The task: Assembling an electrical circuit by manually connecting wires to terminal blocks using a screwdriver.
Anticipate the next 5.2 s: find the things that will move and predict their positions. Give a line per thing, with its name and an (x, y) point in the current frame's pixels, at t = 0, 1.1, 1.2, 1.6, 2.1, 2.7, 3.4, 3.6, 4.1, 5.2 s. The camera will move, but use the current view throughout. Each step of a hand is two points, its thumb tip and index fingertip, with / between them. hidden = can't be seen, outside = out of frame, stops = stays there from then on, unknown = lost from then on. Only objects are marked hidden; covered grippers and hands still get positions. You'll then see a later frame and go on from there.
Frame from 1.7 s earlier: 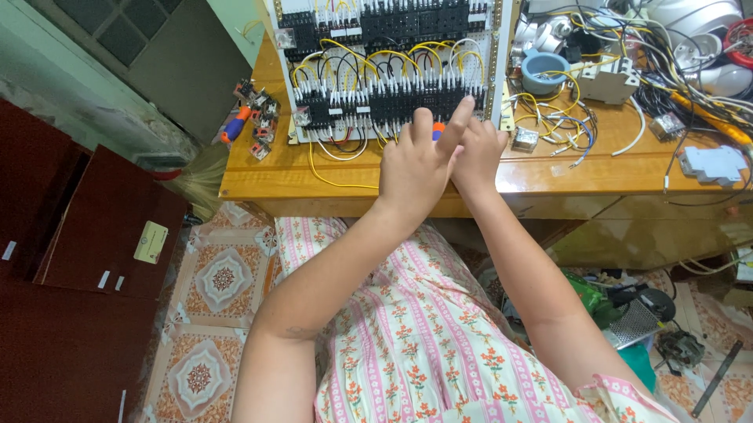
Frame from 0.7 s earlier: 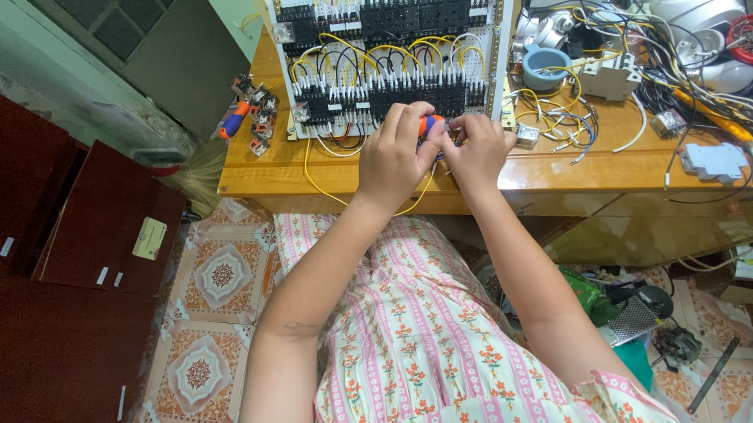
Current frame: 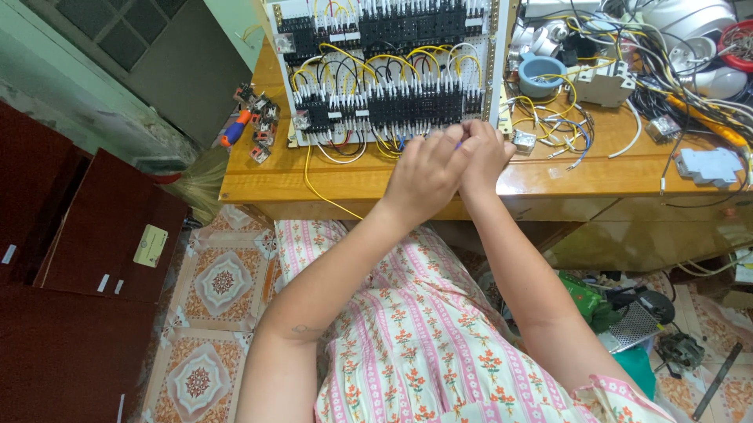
orange and blue screwdriver: (456, 146) (450, 135) (447, 134) (448, 135) (447, 136) (456, 136) (462, 132) (459, 132) (397, 150) hidden
left hand: (464, 152)/(472, 136) (461, 146)/(470, 113) (461, 146)/(468, 112) (453, 150)/(463, 130) (449, 153)/(450, 143) (463, 145)/(469, 130) (477, 143)/(474, 115) (468, 140)/(480, 103) (407, 154)/(397, 143) (469, 140)/(467, 129)
right hand: (453, 135)/(461, 129) (462, 134)/(462, 144) (457, 133)/(460, 142) (456, 128)/(458, 136) (451, 132)/(458, 134) (457, 133)/(456, 135) (461, 138)/(455, 132) (461, 136)/(457, 134) (450, 137)/(461, 137) (454, 139)/(455, 143)

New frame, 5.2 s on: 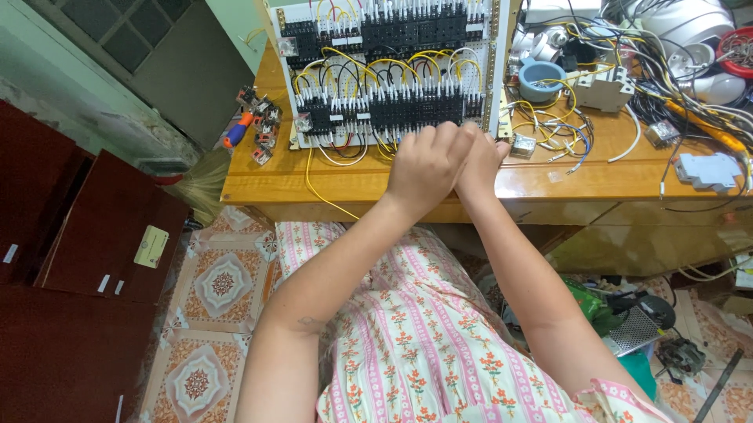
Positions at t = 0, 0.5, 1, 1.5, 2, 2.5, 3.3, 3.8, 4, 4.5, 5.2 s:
orange and blue screwdriver: hidden (446, 135) (438, 138) (377, 155) (412, 155) (416, 146) (419, 152) (417, 153) (418, 153) (417, 162) (412, 164)
left hand: (465, 143)/(464, 132) (460, 148)/(459, 118) (456, 148)/(443, 135) (380, 162)/(368, 148) (420, 163)/(409, 144) (424, 155)/(415, 135) (426, 161)/(419, 143) (425, 162)/(415, 145) (425, 162)/(416, 146) (424, 168)/(415, 156) (420, 172)/(410, 161)
right hand: (452, 141)/(453, 146) (450, 137)/(456, 143) (443, 144)/(450, 146) (438, 144)/(448, 146) (441, 135)/(446, 136) stops

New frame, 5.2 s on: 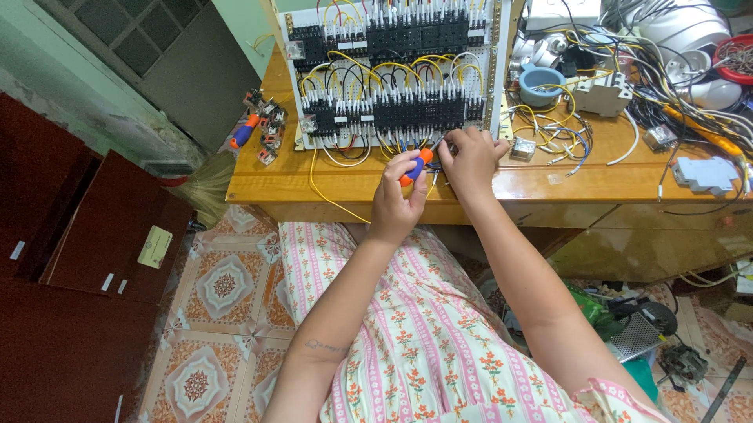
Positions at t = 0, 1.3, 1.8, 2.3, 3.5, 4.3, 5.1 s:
orange and blue screwdriver: (416, 166) (430, 154) (430, 156) (426, 156) (421, 149) hidden (440, 136)
left hand: (424, 174)/(415, 163) (437, 163)/(430, 150) (437, 165)/(430, 152) (432, 165)/(425, 150) (428, 156)/(420, 142) (457, 151)/(465, 130) (452, 149)/(450, 123)
right hand: (440, 142)/(447, 141) (443, 144)/(447, 147) (442, 145)/(447, 146) (442, 143)/(447, 145) (440, 142)/(445, 143) (456, 136)/(464, 142) (446, 141)/(447, 147)

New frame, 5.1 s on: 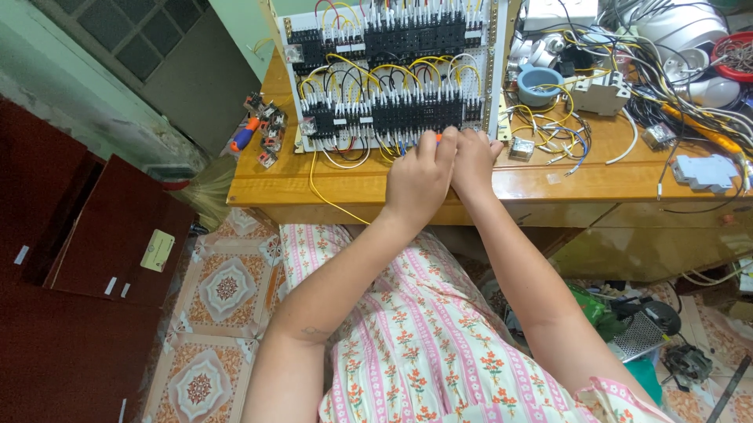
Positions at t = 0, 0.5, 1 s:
orange and blue screwdriver: (439, 139) (435, 149) (434, 159)
left hand: (450, 151)/(448, 125) (449, 155)/(451, 130) (437, 171)/(454, 150)

